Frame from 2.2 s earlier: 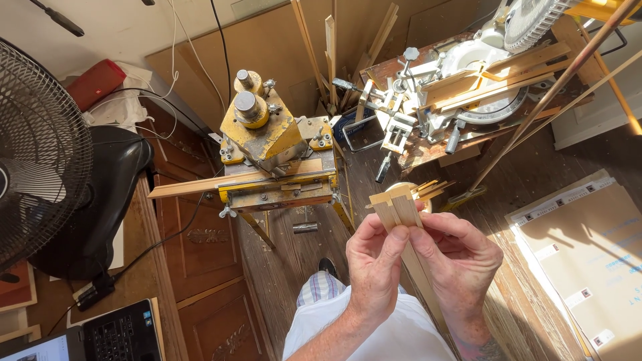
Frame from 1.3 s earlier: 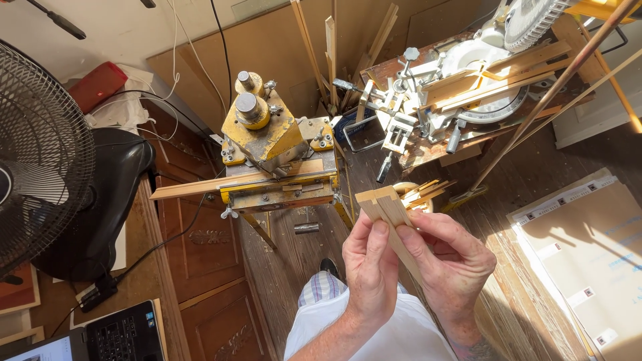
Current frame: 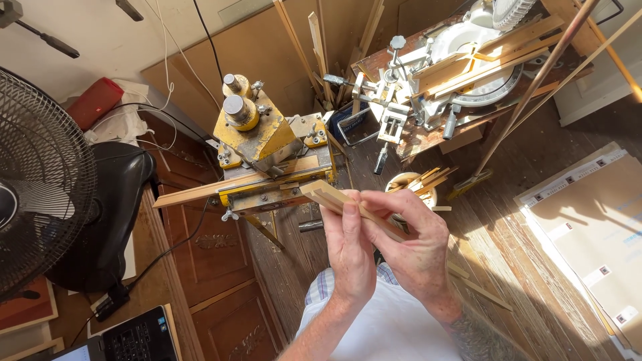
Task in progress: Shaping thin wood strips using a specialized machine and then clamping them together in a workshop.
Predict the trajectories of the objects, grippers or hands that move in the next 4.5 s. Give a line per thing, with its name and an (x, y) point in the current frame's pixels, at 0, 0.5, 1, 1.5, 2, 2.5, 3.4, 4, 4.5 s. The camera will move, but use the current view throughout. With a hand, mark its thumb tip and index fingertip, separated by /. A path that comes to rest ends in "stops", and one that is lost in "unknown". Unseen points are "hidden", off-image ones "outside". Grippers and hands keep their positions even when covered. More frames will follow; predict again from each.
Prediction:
long thin wood strip: (403, 244) (389, 230) (403, 240) (394, 243) (387, 237) (390, 248) (396, 246) (386, 243) (383, 245)
short thin wood strip: (375, 220) (334, 202) (312, 201) (302, 205) (305, 204) (354, 218) (362, 214) (352, 209) (356, 199)
left hand: (349, 207)/(350, 196) (251, 170)/(271, 175) (209, 162)/(229, 172) (196, 169)/(220, 173) (201, 169)/(226, 171) (305, 193)/(315, 191) (305, 180)/(310, 179) (299, 182)/(306, 180) (321, 180)/(319, 159)
right hand: (358, 217)/(363, 196) (405, 274)/(405, 220) (417, 260)/(421, 240) (417, 260)/(414, 244) (410, 261)/(408, 237) (391, 258)/(389, 231) (419, 266)/(416, 247) (406, 260)/(404, 245) (405, 267)/(403, 249)

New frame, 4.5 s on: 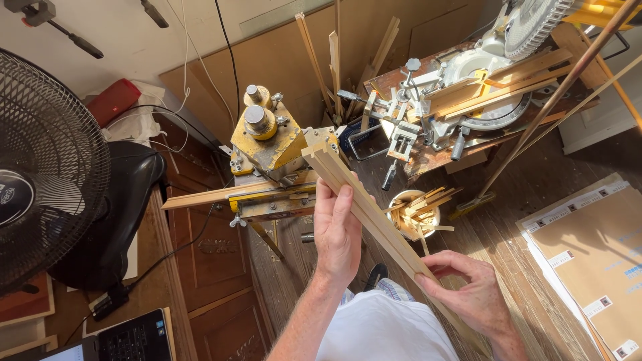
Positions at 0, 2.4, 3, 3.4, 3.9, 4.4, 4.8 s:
short thin wood strip: (376, 211) hidden (404, 226) (405, 232) (395, 229) (374, 222) (401, 221)
left hand: (346, 190)/(343, 169) (353, 183)/(367, 168) (369, 187)/(381, 166) (371, 186)/(384, 165) (356, 190)/(370, 169) (333, 184)/(349, 167) (375, 183)/(386, 169)

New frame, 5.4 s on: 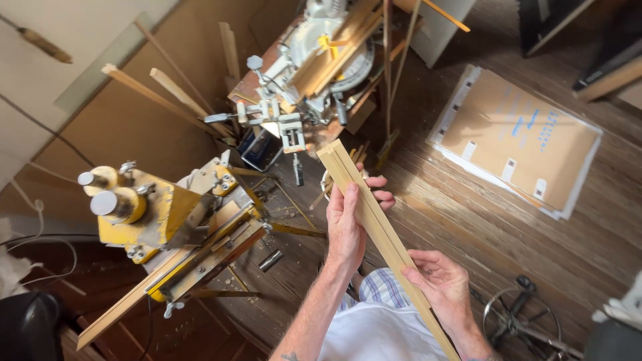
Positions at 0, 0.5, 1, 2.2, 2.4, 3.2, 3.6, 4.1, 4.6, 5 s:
long thin wood strip: (390, 259) (439, 269) (459, 264) (451, 277) (455, 273) (499, 270) (535, 296) (554, 309) (567, 309) outside
short thin wood strip: (381, 220) (431, 223) (441, 214) (381, 202) (386, 200) (471, 212) (541, 261) (566, 276) (582, 290) outside
left hand: (352, 187)/(360, 168) (416, 182)/(421, 163) (426, 171)/(424, 147) (307, 157)/(317, 143) (308, 153)/(320, 139) (446, 168)/(447, 158) (560, 227)/(563, 225) (590, 240)/(598, 234) (605, 253)/(619, 252) outside
right hand: (405, 275)/(409, 258) (443, 278)/(447, 260) (456, 263)/(460, 244) (483, 311)/(474, 279) (489, 310)/(479, 280) (489, 279)/(506, 244) (521, 290)/(515, 278) (544, 304)/(531, 292) (558, 314)/(545, 304) outside/(639, 260)

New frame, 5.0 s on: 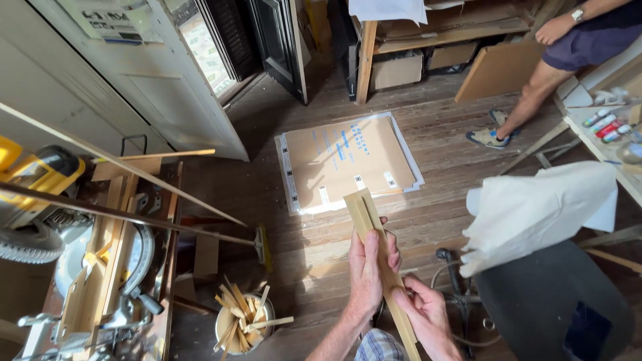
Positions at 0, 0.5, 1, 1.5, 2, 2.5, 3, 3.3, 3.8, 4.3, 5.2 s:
long thin wood strip: (389, 291) (400, 122) (403, 52) (409, 24) (393, 14) (395, 15) (404, 15) (406, 14) (409, 13) (409, 12) (417, 20)
short thin wood strip: (387, 256) (388, 96) (395, 39) (397, 14) outside outside outside (395, 1) stops
left hand: (371, 234)/(384, 227) (375, 56)/(382, 59) outside outside outside outside outside outside stops
right hand: (392, 292)/(386, 284) (393, 124)/(389, 126) (397, 58)/(392, 62) (403, 36)/(399, 35) outside outside outside outside outside outside outside

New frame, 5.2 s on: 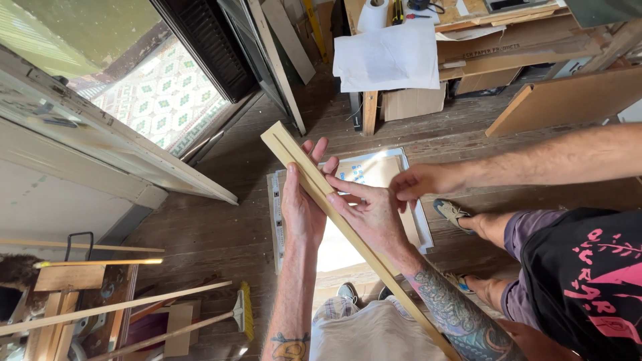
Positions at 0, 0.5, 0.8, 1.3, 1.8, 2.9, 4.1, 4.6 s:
long thin wood strip: (365, 251) (363, 249) (351, 242) (357, 230) (368, 231) (370, 243) (361, 240) (352, 243)
short thin wood strip: (339, 201) (332, 195) (322, 193) (335, 173) (389, 111) (354, 198) (351, 197) (341, 200)
left hand: (291, 164)/(308, 142) (282, 161)/(301, 140) (276, 161)/(294, 138) (286, 156)/(304, 130) (305, 160)/(323, 141) (311, 158)/(326, 139) (315, 168)/(327, 147) (306, 167)/(316, 145)
right hand: (332, 196)/(328, 176) (326, 188)/(318, 166) (321, 194)/(320, 177) (340, 186)/(346, 173) (447, 243)/(447, 238) (401, 257)/(406, 256) (391, 273)/(393, 251) (384, 275)/(386, 252)

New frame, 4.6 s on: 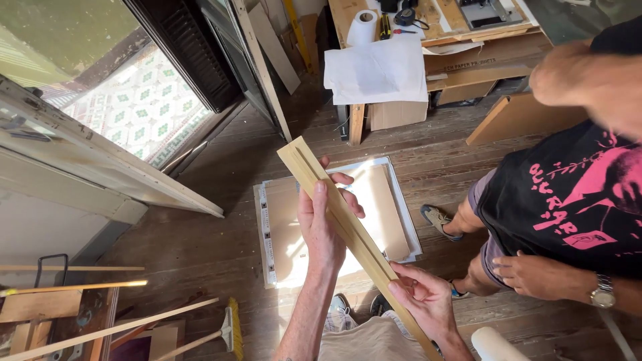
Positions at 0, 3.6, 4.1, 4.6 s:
long thin wood strip: (363, 257) hidden hidden outside
short thin wood strip: (349, 213) hidden hidden outside

